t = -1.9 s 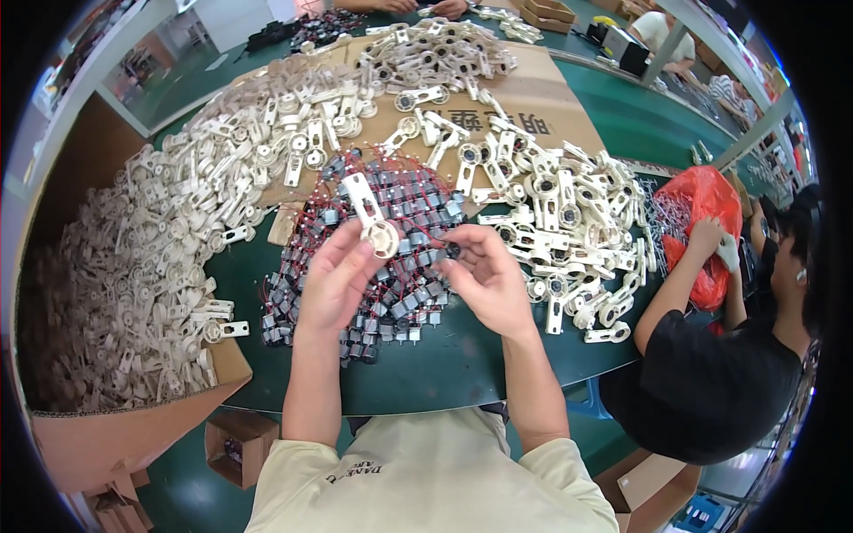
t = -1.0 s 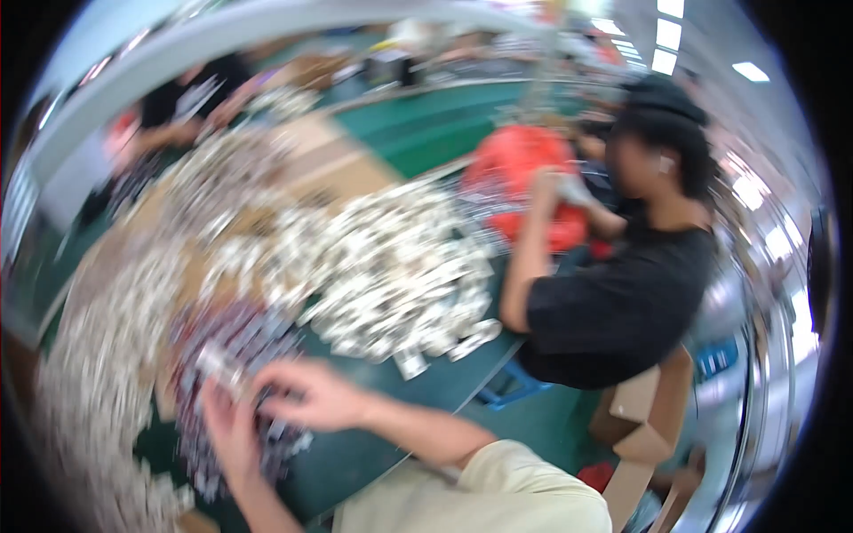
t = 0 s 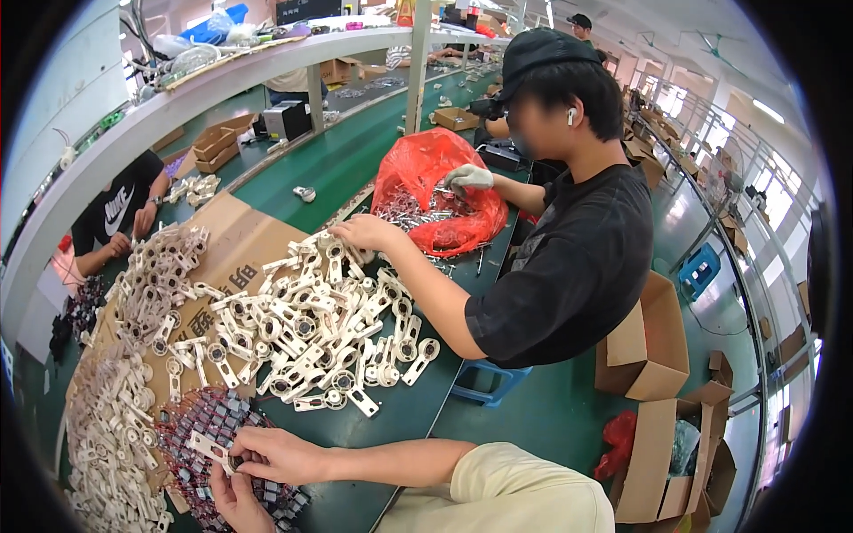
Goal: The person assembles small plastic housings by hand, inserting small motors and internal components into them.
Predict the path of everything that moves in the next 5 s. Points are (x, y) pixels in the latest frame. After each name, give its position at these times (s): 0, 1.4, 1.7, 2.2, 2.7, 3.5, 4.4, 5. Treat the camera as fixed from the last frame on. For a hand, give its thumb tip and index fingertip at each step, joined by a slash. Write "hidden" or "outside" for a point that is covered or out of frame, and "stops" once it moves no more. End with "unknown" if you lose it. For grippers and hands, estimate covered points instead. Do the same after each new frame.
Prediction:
cream plastic housing: (212, 452) (213, 467) (226, 435) (231, 445) (220, 445) (227, 445) (236, 440) (236, 441)
left hand: (234, 473)/(220, 456) (235, 477)/(227, 462) (252, 459)/(239, 443) (255, 467)/(239, 451) (253, 464)/(238, 451) (257, 467)/(239, 454) (263, 466)/(246, 451) (266, 473)/(238, 460)
right hand: (247, 468)/(243, 455) (243, 464)/(243, 457) (252, 439)/(248, 432) (252, 450)/(244, 442) (251, 453)/(240, 443) (258, 460)/(242, 452) (255, 455)/(245, 444) (260, 459)/(244, 444)

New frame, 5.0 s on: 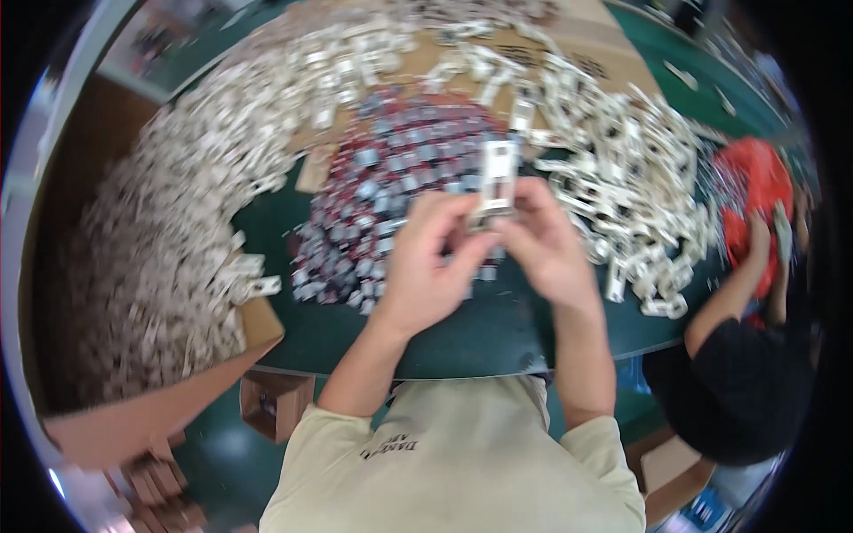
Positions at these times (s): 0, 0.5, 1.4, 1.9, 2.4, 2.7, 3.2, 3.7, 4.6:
cream plastic housing: hidden hidden hidden hidden (279, 281) (255, 241) (401, 157) (439, 172) (471, 198)
small motor with red wires: hidden hidden hidden hidden hidden hidden (502, 219) (486, 252) (492, 223)
left hand: (489, 245)/(478, 203) (279, 284)/(259, 263) (268, 173)/(248, 178) (264, 235)/(244, 237) (289, 304)/(281, 305) (282, 251)/(279, 230) (375, 180)/(408, 160) (416, 198)/(442, 174) (473, 239)/(475, 203)
right hand: (500, 226)/(501, 195) (566, 184)/(572, 159) (549, 198)/(548, 179) (551, 201)/(549, 187) (540, 202)/(543, 186) (512, 224)/(516, 215) (502, 238)/(498, 213) (482, 264)/(471, 249) (495, 243)/(496, 216)

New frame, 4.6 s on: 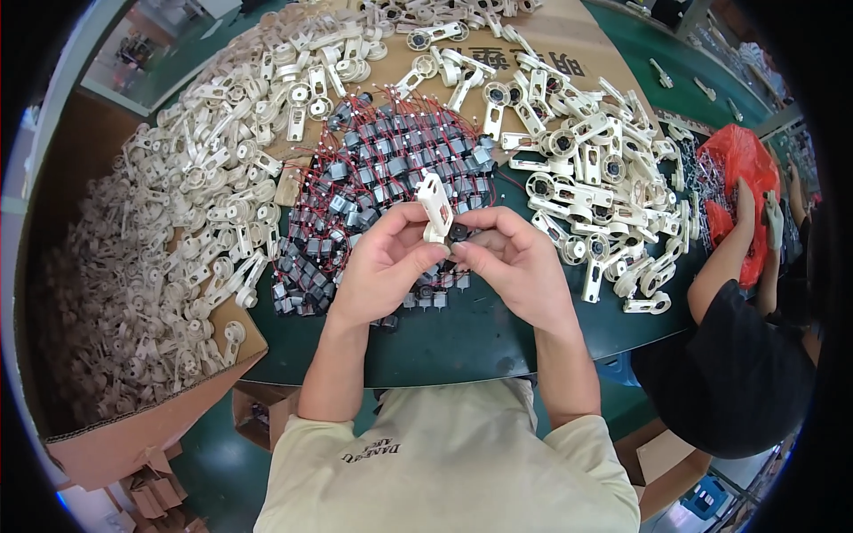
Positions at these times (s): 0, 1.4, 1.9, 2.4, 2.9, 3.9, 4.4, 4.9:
cream plastic housing: (436, 208) (457, 215) (425, 210) (421, 202) (440, 194) (429, 217) hidden hidden
small motor with red wires: (458, 232) hidden (440, 235) (435, 235) (452, 230) (443, 245) hidden hidden
left hand: (439, 249)/(441, 212) (461, 253)/(465, 209) (443, 238)/(451, 207) (433, 233)/(444, 207) (444, 241)/(442, 207) (444, 251)/(434, 232) (243, 198)/(239, 177) (401, 59)/(399, 58)
right hand: (462, 251)/(463, 224) (481, 236)/(479, 221) (459, 235)/(463, 223) (451, 238)/(459, 225) (466, 226)/(469, 214) (448, 248)/(453, 224) (571, 185)/(581, 174) (494, 248)/(496, 229)

